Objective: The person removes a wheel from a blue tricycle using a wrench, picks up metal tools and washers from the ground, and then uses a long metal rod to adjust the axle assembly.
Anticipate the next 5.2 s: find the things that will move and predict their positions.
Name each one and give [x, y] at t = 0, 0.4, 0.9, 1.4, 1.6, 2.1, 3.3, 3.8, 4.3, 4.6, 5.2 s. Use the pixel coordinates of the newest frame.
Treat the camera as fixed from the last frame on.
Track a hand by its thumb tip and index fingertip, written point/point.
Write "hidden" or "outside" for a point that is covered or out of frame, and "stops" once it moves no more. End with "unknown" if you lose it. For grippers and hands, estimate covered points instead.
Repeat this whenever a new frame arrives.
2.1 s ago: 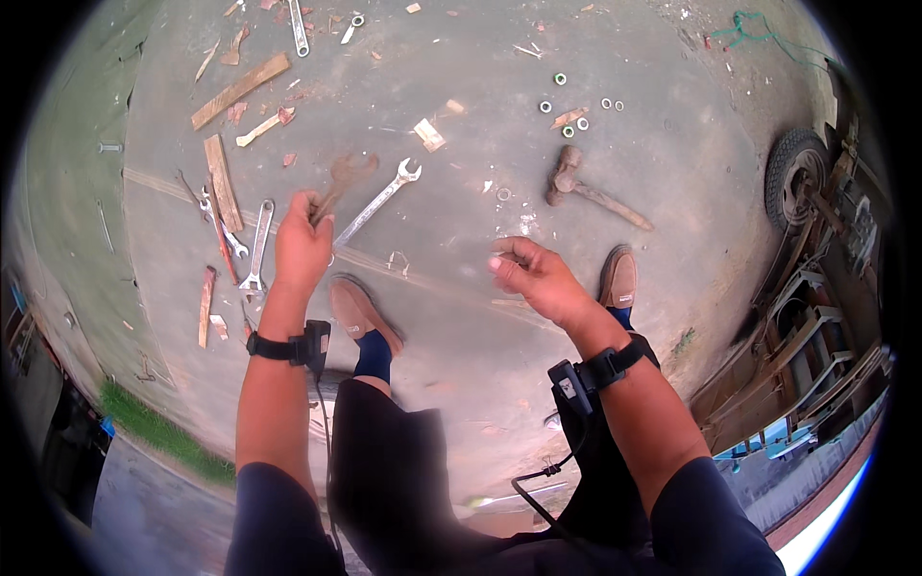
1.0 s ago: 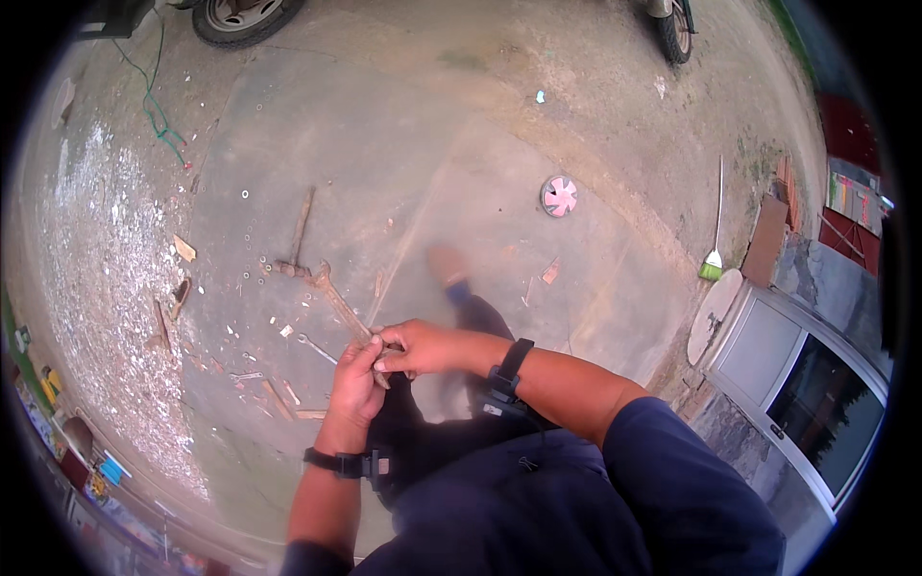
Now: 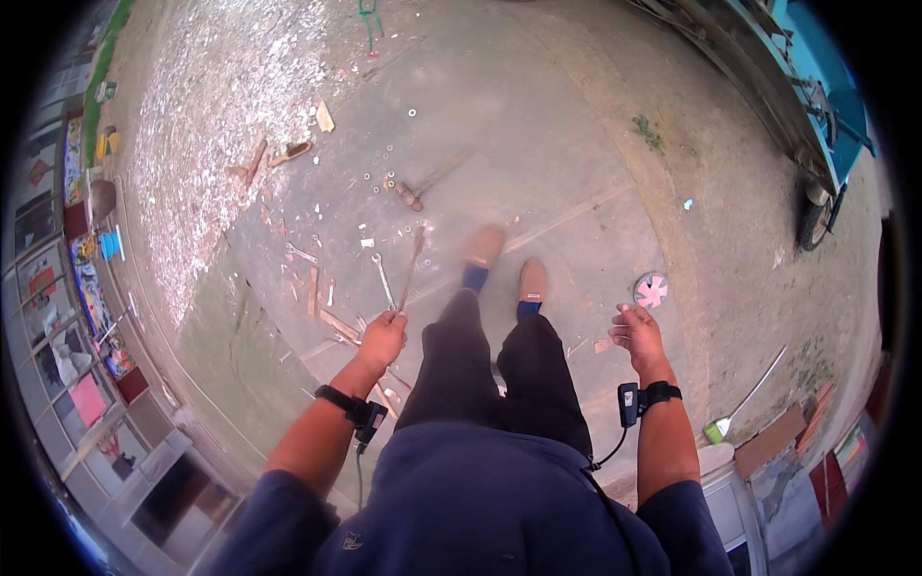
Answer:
large rusty open-end wrench: [408, 284] [397, 353] [358, 331] [359, 398] [368, 403] [359, 359] [381, 416] [532, 448] [547, 426] [574, 382] [561, 315]
left hand: [403, 313]/[404, 320] [394, 369]/[400, 370] [362, 360]/[369, 357] [369, 411]/[372, 411] [376, 411]/[384, 411] [371, 370]/[370, 373] [394, 419]/[400, 423] [539, 441]/[546, 439] [551, 424]/[558, 421] [568, 381]/[576, 379] [547, 321]/[554, 309]
right hand: [624, 307]/[619, 309] [523, 254]/[529, 260] [348, 319]/[369, 318] [327, 272]/[346, 272] [328, 266]/[348, 265] [353, 330]/[365, 327] [322, 340]/[334, 335] [319, 376]/[331, 367] [381, 450]/[387, 439] [430, 445]/[432, 438] [473, 420]/[468, 415]

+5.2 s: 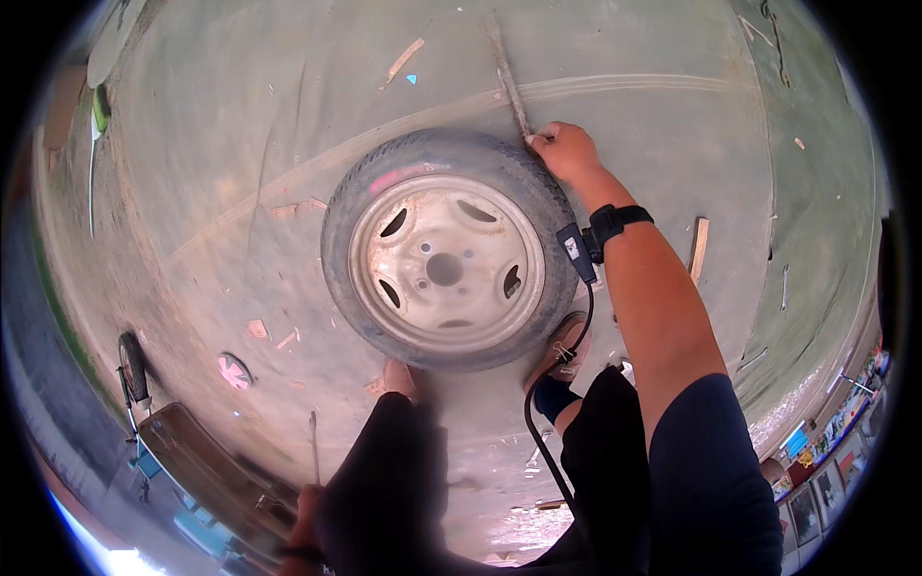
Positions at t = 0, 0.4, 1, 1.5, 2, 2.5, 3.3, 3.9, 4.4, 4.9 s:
large rusty open-end wrench: [316, 461] [328, 456] [316, 494] hidden outside outside outside outside outside outside
long rusty metal rod: [511, 89] [519, 80] hidden outside outside outside outside outside [308, 575] [314, 567]
left hand: [327, 485]/[322, 491] [331, 493]/[325, 498] [338, 528]/[336, 524] unknown

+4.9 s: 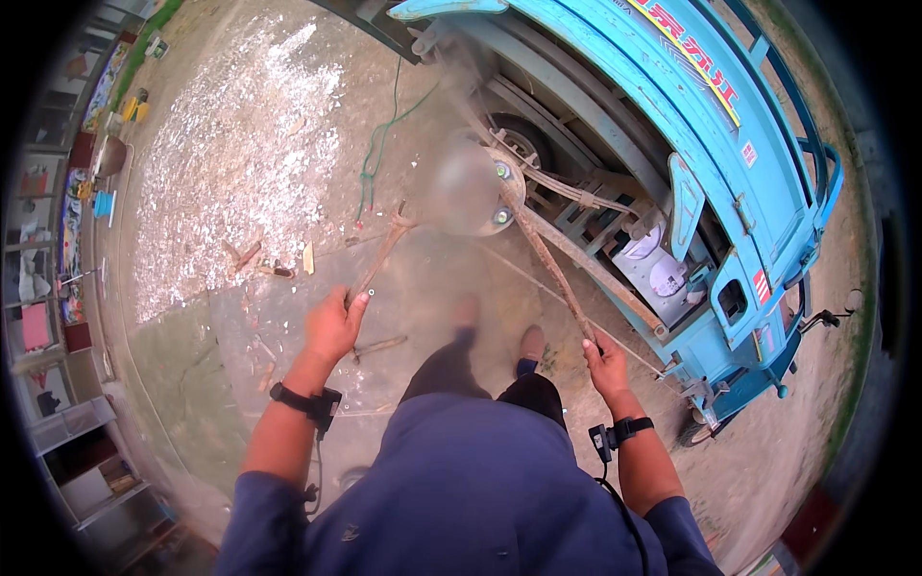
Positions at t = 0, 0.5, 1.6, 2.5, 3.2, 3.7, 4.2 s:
large rusty open-end wrench: [373, 265] [388, 241] [395, 208] [325, 273] [363, 319] [382, 257] [393, 232]
left hand: [366, 297]/[349, 304] [381, 262]/[360, 253] [375, 220]/[358, 208] [352, 258]/[362, 242] [369, 344]/[373, 339] [368, 280]/[346, 284] [375, 251]/[356, 249]

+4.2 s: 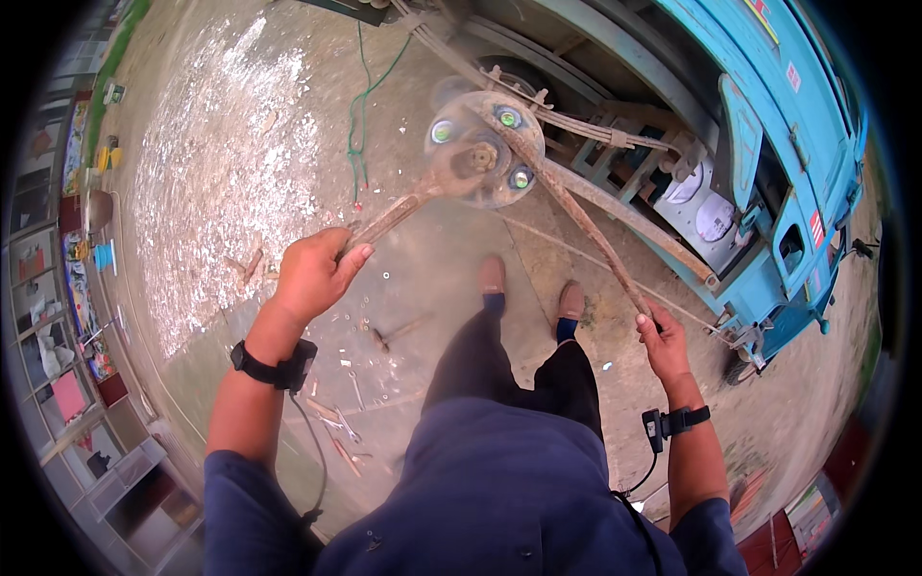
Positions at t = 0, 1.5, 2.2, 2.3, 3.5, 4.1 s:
large rusty open-end wrench: [385, 222] [385, 201] [401, 208] [403, 210] [433, 229] [428, 234]
long rusty metal rod: [579, 216] [576, 209] [594, 205] [596, 205] [621, 154] [622, 157]
left hand: [368, 251]/[345, 253] [390, 227]/[353, 249] [401, 239]/[368, 258] [403, 241]/[370, 260] [441, 268]/[424, 284] [440, 270]/[422, 290]
right hand: [638, 318]/[639, 302] [646, 323]/[644, 344] [667, 309]/[660, 325] [670, 307]/[664, 322] [692, 257]/[721, 222] [710, 262]/[732, 240]

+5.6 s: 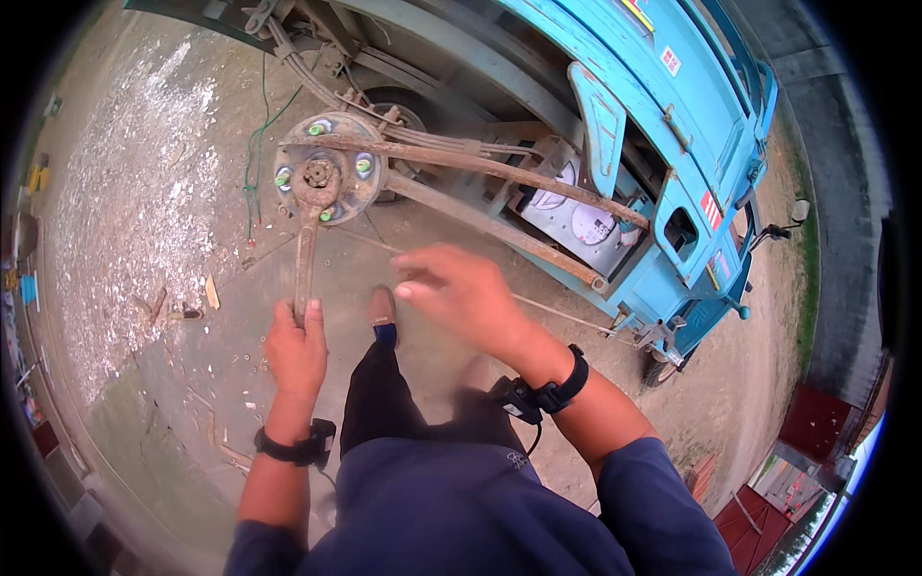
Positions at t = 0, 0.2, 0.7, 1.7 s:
large rusty open-end wrench: [305, 259] [324, 261] [321, 249] [381, 216]
left hand: [314, 302]/[302, 310] [329, 307]/[311, 307] [321, 395]/[305, 392] [314, 441]/[316, 441]
right hand: [409, 283]/[408, 264] [322, 282]/[338, 282] [317, 248]/[316, 259] [372, 200]/[368, 207]

